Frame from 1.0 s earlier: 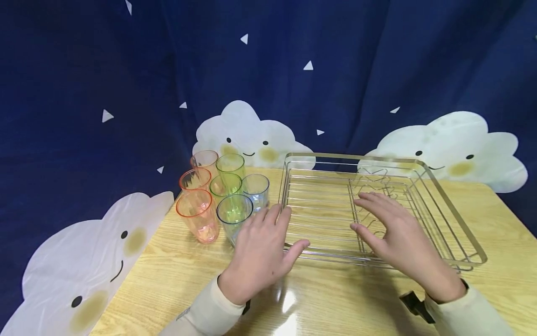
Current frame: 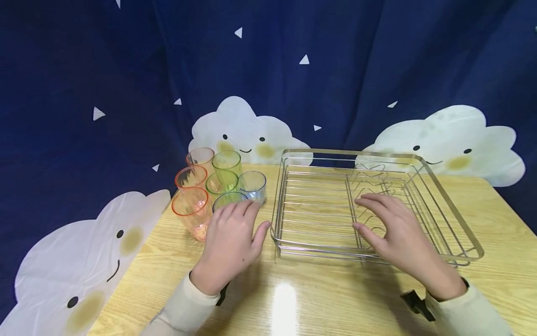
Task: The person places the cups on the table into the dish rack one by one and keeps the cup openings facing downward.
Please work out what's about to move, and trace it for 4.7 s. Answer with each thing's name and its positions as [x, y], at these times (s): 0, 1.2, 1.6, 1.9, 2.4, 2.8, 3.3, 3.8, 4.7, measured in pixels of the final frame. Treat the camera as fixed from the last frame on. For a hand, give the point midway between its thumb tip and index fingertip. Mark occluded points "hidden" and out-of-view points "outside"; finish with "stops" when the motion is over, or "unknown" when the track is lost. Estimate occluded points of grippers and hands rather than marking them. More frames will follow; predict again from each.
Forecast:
tall blue plastic cup: [231, 202] [231, 202] [236, 209] [236, 209] [237, 212] [237, 212] [240, 214] [243, 206] hidden
left hand: [266, 213] [247, 211] [247, 219] [248, 220] [248, 222] [247, 223] [247, 221] [246, 216] [252, 207]

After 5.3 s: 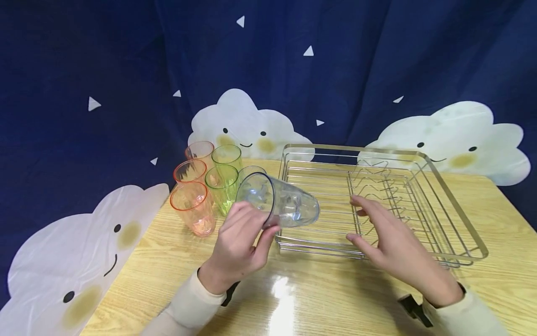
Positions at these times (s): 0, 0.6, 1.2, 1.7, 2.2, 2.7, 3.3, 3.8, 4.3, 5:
tall blue plastic cup: [279, 202] [301, 216] [313, 218] [320, 209] [324, 207] [324, 203] [334, 192] [335, 175] [327, 169] [318, 154]
left hand: [280, 225] [300, 241] [301, 242] [301, 228] [297, 222] [295, 221] [289, 215] [286, 216] [283, 214] [279, 217]
right hand: [352, 214] [344, 220] [343, 225] [350, 221] [353, 217] [353, 209] [369, 196] [368, 174] [347, 158] [328, 141]

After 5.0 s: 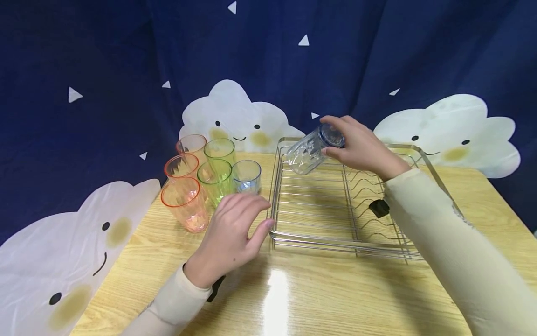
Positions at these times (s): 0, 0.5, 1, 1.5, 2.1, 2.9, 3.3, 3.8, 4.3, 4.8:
tall blue plastic cup: [314, 149] [309, 154] [304, 157] [296, 157] stops
left hand: [274, 214] [272, 215] [269, 215] [269, 216] [267, 217] [270, 217] [270, 216] [269, 215] [259, 214] [249, 212]
right hand: [324, 136] [316, 138] [313, 137] [302, 139] [302, 144] [319, 137] [331, 129] [334, 133] [342, 145] [353, 168]

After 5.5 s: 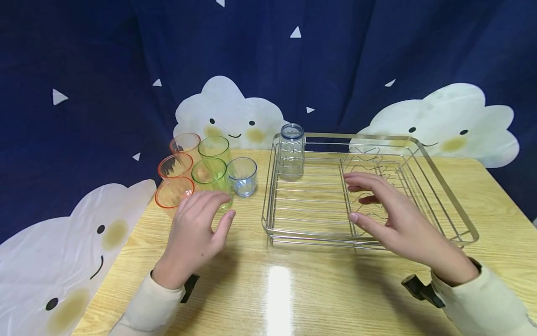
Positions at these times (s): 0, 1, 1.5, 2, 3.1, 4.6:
tall orange plastic cup: [175, 198] [175, 198] [180, 203] [182, 203] [190, 209] [229, 179]
left hand: [233, 205] [197, 198] [194, 199] [193, 205] [197, 213] [223, 195]
right hand: [350, 196] [359, 194] [360, 196] [362, 195] [359, 198] [360, 200]

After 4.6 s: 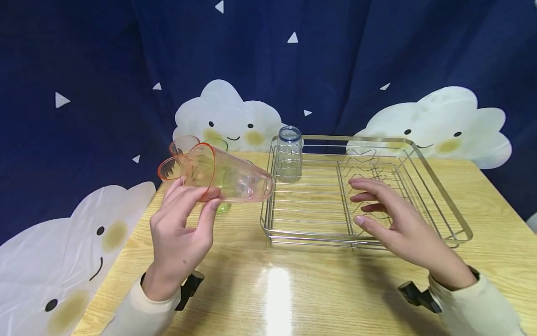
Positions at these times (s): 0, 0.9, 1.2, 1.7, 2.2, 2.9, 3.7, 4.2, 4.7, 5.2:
tall orange plastic cup: [229, 175] [285, 194] [301, 200] [306, 207] [315, 203] [319, 203] [343, 185] [344, 180] [342, 173] [339, 169]
left hand: [222, 194] [274, 222] [286, 230] [292, 237] [286, 226] [286, 227] [275, 219] [272, 219] stops
right hand: [356, 199] [340, 214] [341, 213] [339, 214] [346, 209] [352, 208] [381, 189] [375, 176] [364, 166] [355, 161]

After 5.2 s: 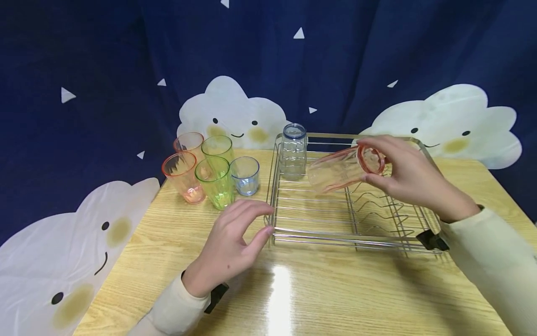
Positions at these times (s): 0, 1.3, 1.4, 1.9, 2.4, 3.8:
tall orange plastic cup: [345, 168] [337, 159] [335, 159] [332, 154] [331, 153] [326, 153]
right hand: [361, 159] [346, 147] [344, 146] [341, 139] [340, 137] [330, 137]

